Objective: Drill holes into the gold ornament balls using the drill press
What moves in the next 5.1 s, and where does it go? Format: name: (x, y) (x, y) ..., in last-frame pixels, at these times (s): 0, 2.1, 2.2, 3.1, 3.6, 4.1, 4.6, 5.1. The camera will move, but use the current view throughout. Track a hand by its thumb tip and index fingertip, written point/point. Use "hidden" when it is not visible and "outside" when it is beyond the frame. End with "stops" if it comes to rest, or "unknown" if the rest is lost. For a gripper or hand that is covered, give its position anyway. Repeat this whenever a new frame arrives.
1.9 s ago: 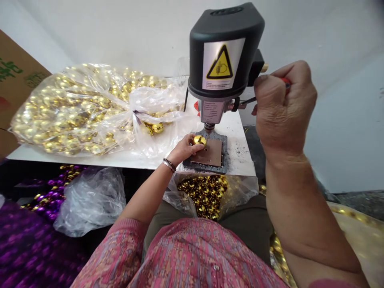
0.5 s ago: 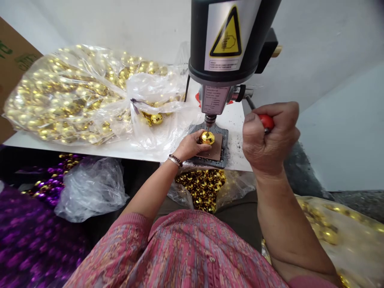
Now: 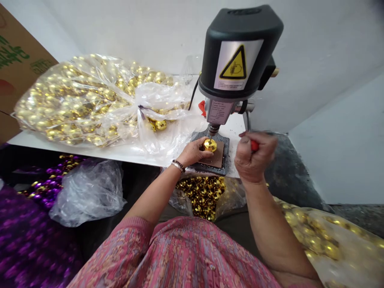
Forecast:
gold ornament ball: (160, 125) (198, 142) (202, 143) (211, 145) stops
drill press lever with red knob: (253, 144) hidden (282, 64) (283, 66) (269, 129) (268, 130) (269, 128) (262, 138)
left hand: (212, 154)/(212, 142) (201, 145)/(201, 142) (205, 145)/(203, 142) (212, 154)/(212, 143) stops

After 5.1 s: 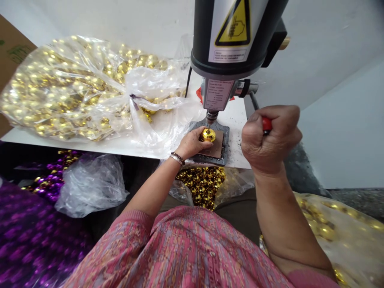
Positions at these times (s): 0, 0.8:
gold ornament ball: (209, 136) (204, 143)
drill press lever with red knob: (265, 124) (295, 72)
left hand: (211, 144)/(210, 132) (207, 154)/(207, 138)
right hand: (254, 118)/(250, 117) (293, 52)/(291, 66)

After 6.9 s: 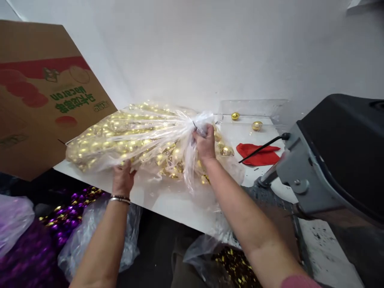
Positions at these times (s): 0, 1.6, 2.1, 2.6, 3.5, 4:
gold ornament ball: hidden hidden hidden (199, 189) (240, 206) (263, 210)
tied clear bag of gold balls: (153, 142) (148, 149) (152, 149) (153, 151) (157, 150) (157, 150)
left hand: (128, 157)/(129, 156) (183, 192)/(167, 178) (180, 192)/(180, 178) (205, 196)/(206, 188) (250, 216)/(236, 196) (272, 219)/(263, 207)

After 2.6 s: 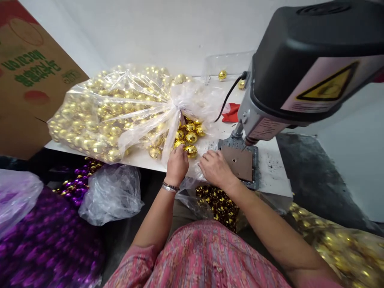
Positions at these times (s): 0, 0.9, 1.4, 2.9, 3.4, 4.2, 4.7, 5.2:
gold ornament ball: (179, 146) (211, 152) (230, 153) (231, 156) (233, 155) stops
drill press lever with red knob: hidden (370, 55) (370, 55) (370, 55) (370, 55) (370, 55) (365, 55) (371, 90)
left hand: (184, 151)/(186, 145) (217, 156)/(209, 146) (236, 158)/(231, 152) (236, 164)/(232, 151) (237, 162)/(230, 146) stops
right hand: (195, 166)/(200, 156) (234, 213)/(227, 207) (259, 234)/(249, 228) (244, 186)/(251, 163) (243, 183)/(251, 161) (299, 162)/(292, 157) outside/(378, 23) (380, 52)/(340, 83)

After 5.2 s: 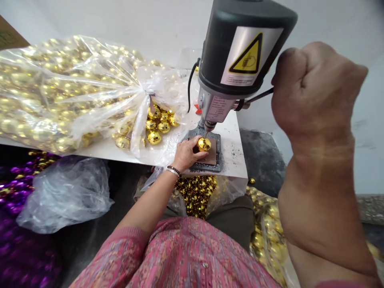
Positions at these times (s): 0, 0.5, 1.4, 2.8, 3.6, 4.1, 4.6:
gold ornament ball: (155, 138) (155, 138) (155, 138) (166, 140) (199, 142) (207, 143) (206, 144)
drill press lever with red knob: (289, 84) (273, 121) (254, 141) (286, 104) (279, 102) (277, 100) (264, 127)
left hand: (204, 152)/(202, 138) (204, 152)/(201, 138) (205, 152)/(202, 138) (170, 139)/(168, 132) (201, 147)/(200, 141) (204, 151)/(203, 137) (205, 152)/(204, 138)
right hand: (287, 47)/(271, 76) (258, 106)/(262, 114) (247, 131)/(246, 133) (278, 87)/(278, 106) (272, 82)/(274, 99) (276, 83)/(267, 97) (260, 116)/(252, 120)

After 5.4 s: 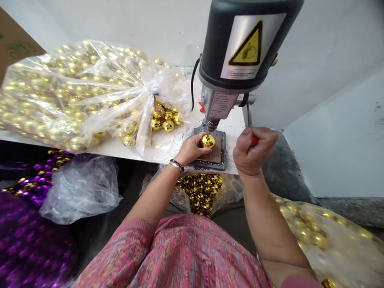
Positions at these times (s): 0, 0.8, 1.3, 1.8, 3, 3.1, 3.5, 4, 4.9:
gold ornament ball: (208, 142) (204, 195) hidden hidden hidden hidden hidden hidden hidden
gold ornament ball: (169, 126) (167, 126) (179, 129) (199, 139) (208, 141) (208, 141) (208, 142) (207, 141) hidden
drill press lever with red knob: (253, 140) (291, 106) (290, 107) (304, 44) (277, 121) (277, 123) (267, 132) (297, 100) (303, 89)
left hand: (210, 150)/(210, 138) (175, 129)/(175, 120) (182, 136)/(179, 127) (203, 141)/(200, 137) (209, 149)/(208, 134) (209, 149)/(208, 134) (209, 150)/(210, 135) (210, 150)/(208, 138) (180, 126)/(183, 113)
right hand: (249, 128)/(249, 130) (281, 90)/(273, 103) (281, 85)/(274, 104) (306, 21)/(317, 38) (267, 110)/(262, 113) (265, 113)/(262, 115) (257, 122)/(257, 123) (283, 86)/(274, 104) (288, 68)/(276, 89)

